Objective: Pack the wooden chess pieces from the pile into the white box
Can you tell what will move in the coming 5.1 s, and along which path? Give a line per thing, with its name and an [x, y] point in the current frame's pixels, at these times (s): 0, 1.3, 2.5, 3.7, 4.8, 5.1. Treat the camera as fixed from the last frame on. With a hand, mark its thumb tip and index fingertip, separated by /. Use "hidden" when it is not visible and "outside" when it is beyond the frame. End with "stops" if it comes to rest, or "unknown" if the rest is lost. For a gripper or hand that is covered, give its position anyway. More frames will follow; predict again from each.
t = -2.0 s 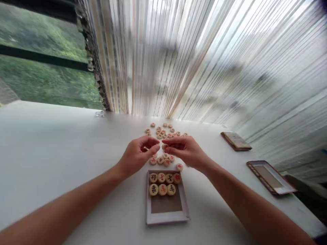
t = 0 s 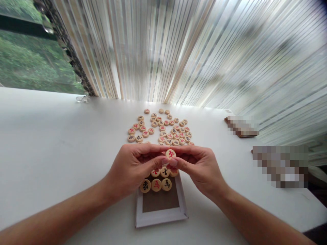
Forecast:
left hand: [173, 161]/[176, 152] [173, 157]/[174, 146] [175, 164]/[177, 148] [172, 158]/[173, 154] [172, 167]/[180, 158] [172, 163]/[175, 152]
right hand: [167, 165]/[169, 150] [173, 154]/[170, 144] [168, 167]/[172, 153] [172, 157]/[171, 150] [169, 165]/[173, 158] [170, 162]/[169, 150]

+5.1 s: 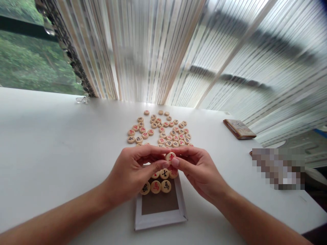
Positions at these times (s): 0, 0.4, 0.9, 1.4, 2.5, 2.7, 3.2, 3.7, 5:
round wooden chess piece with red character: [171, 159] [173, 161] [170, 158] [169, 155] [169, 155] [169, 155] [169, 155] [170, 158] [173, 165]
left hand: [172, 164]/[175, 153] [170, 167]/[177, 158] [175, 163]/[176, 153] [171, 157]/[172, 150] [171, 162]/[171, 149] [170, 163]/[171, 150] [173, 162]/[173, 151] [173, 161]/[171, 158] [174, 173]/[183, 161]
right hand: [169, 163]/[169, 152] [169, 168]/[175, 159] [170, 162]/[169, 151] [168, 168]/[171, 149] [167, 166]/[170, 149] [167, 166]/[171, 149] [167, 168]/[169, 150] [169, 158]/[168, 167] [165, 178]/[177, 179]

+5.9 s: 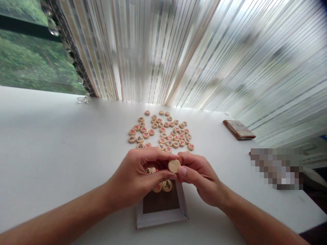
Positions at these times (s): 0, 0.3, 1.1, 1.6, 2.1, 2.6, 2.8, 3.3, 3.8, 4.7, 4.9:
round wooden chess piece with red character: [174, 166] [172, 163] [171, 168] [181, 162] [182, 185] [178, 195] [175, 195] [175, 195] [177, 190] stops
left hand: [175, 175]/[183, 160] [173, 168]/[178, 153] [167, 166]/[171, 168] [157, 154]/[163, 151] [153, 148]/[157, 147] [153, 148]/[157, 148] [153, 148]/[158, 148] [153, 148]/[157, 149] [153, 148]/[158, 149] [153, 147]/[157, 148] [151, 146]/[156, 147]
right hand: [176, 167]/[179, 180] [173, 169]/[182, 178] [169, 171]/[164, 163] [180, 167]/[178, 160] [183, 193]/[181, 189] [182, 202]/[178, 199] [180, 202]/[176, 198] [176, 195]/[176, 195] [180, 193]/[179, 192] [180, 191]/[178, 191] [181, 183]/[184, 191]

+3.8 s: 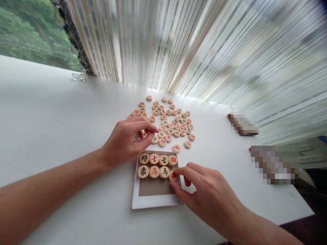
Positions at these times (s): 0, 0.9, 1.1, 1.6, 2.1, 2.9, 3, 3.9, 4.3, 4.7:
round wooden chess piece with red character: [168, 138] [168, 138] [168, 138] [168, 138] [168, 138] [168, 138] [168, 138] [166, 137] [173, 130] [150, 115]
left hand: [153, 133]/[157, 135] [152, 133]/[157, 134] [150, 131]/[156, 133] [130, 108]/[135, 107] [126, 108]/[132, 107] [126, 111]/[131, 109] [127, 111]/[132, 109] [127, 111]/[133, 110] [143, 115]/[147, 115] [149, 119]/[149, 119]
right hand: [176, 180]/[175, 179] [178, 177]/[175, 178] [180, 170]/[182, 178] [196, 129]/[196, 140] [194, 128]/[194, 139] [191, 130]/[192, 140] [191, 131]/[191, 141] [166, 140]/[163, 137] [170, 133]/[172, 126] [144, 121]/[150, 115]

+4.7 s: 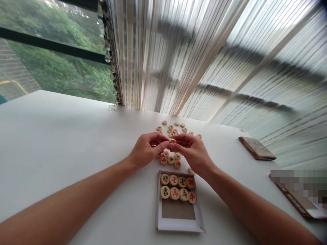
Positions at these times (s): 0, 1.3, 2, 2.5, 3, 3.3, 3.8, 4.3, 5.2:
round wooden chess piece with red character: [172, 141] [171, 144] [170, 147] [170, 144] [171, 143] [171, 143] [173, 145] [173, 145] [175, 147]
left hand: [171, 144]/[170, 143] [175, 146]/[172, 143] [174, 150]/[171, 146] [174, 148]/[173, 142] [172, 145]/[172, 138] [174, 147]/[173, 137] [176, 153]/[175, 140] [175, 151]/[175, 145] [174, 151]/[177, 144]
right hand: [168, 146]/[171, 140] [171, 147]/[170, 141] [170, 150]/[171, 144] [171, 145]/[170, 141] [173, 142]/[170, 141] [173, 142]/[170, 140] [169, 149]/[167, 143] [171, 145]/[170, 147] [171, 150]/[172, 150]

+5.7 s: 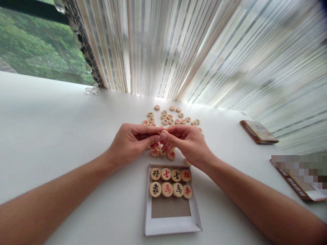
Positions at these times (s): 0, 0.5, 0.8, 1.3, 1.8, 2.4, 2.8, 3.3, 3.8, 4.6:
left hand: [166, 140]/[166, 129] [164, 137]/[166, 128] [164, 136]/[165, 128] [164, 135]/[161, 126] [164, 137]/[163, 126] [165, 141]/[166, 131] [169, 146]/[168, 134] [167, 145]/[168, 132] [167, 144]/[167, 137] [166, 143]/[168, 130]
right hand: [159, 136]/[159, 137] [159, 141]/[155, 133] [163, 132]/[156, 134] [159, 144]/[161, 129] [159, 142]/[160, 128] [162, 132]/[161, 143] [156, 142]/[164, 147] [163, 133]/[168, 146] [156, 147]/[169, 150] [163, 134]/[166, 147]

